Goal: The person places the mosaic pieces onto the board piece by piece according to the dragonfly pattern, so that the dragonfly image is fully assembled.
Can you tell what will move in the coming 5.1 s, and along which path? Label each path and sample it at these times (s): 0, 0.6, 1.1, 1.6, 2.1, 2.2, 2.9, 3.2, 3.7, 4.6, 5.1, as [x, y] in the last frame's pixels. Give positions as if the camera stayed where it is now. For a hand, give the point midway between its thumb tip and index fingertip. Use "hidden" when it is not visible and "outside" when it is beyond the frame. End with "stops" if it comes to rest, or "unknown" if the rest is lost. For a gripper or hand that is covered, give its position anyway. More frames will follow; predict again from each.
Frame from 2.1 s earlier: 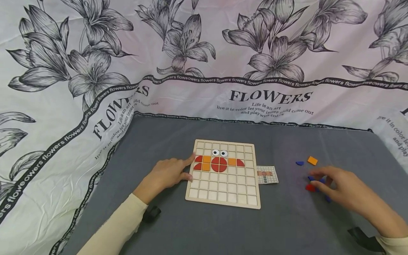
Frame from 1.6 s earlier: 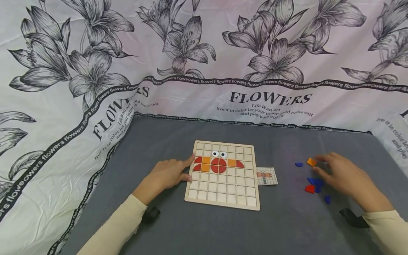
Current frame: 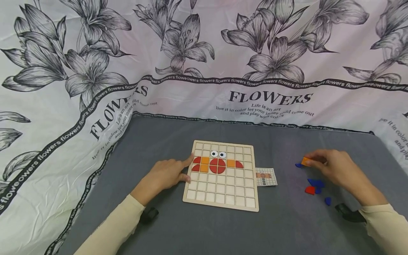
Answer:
orange square tile: [306, 161] [272, 163] [252, 168] [240, 168] [232, 171] stops
right hand: [305, 160] [275, 164] [255, 169] [244, 168] [237, 170] [237, 170] [235, 170] [235, 170] [250, 160] [298, 172] [309, 188]

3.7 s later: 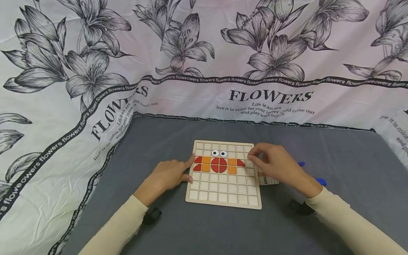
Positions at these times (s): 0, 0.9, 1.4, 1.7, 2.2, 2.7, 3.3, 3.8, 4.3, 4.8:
red quarter-circle tile: [312, 188] [312, 188] [312, 188] [311, 188] [310, 186] [309, 187] [285, 174] [261, 170] [247, 168] [241, 169]
right hand: [251, 159] [300, 171] [311, 187] [313, 189] [312, 187] [312, 187] [288, 174] [265, 170] [252, 168] [245, 169]

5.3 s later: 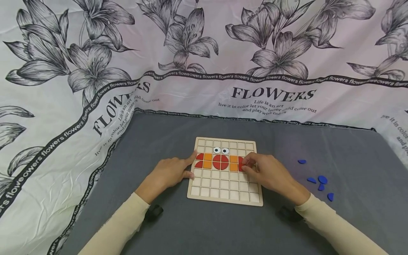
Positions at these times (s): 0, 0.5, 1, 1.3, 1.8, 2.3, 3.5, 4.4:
right hand: [245, 167] [245, 168] [245, 169] [244, 168] [246, 167] [270, 163] [304, 160] [301, 163]

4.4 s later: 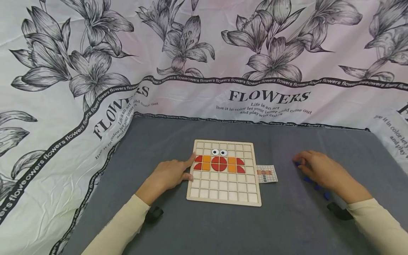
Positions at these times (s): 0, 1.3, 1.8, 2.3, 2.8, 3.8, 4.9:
blue semicircle tile: [297, 163] [261, 165] [235, 168] [220, 172] [216, 176] stops
right hand: [298, 163] [264, 165] [236, 170] [221, 173] [217, 175] [219, 178] [309, 180]

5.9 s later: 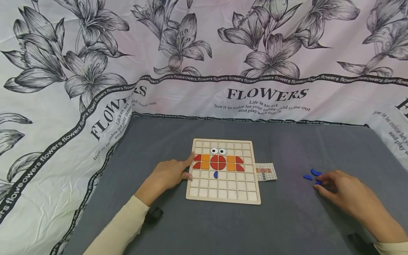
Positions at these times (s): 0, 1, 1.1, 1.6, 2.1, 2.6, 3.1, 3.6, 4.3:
blue semicircle tile: [318, 183] [300, 171] [295, 170] [261, 173] [237, 174] [224, 175] [220, 176] stops
right hand: [319, 185] [299, 167] [296, 166] [263, 171] [241, 171] [228, 171] [224, 172] stops

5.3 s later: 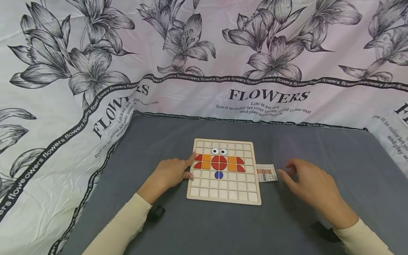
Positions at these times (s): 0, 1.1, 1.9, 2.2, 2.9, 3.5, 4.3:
blue semicircle tile: hidden [306, 176] [284, 171] [262, 170] [224, 182] [216, 185] [217, 185]
right hand: [284, 169] [309, 180] [287, 171] [265, 170] [226, 182] [217, 184] [219, 186]

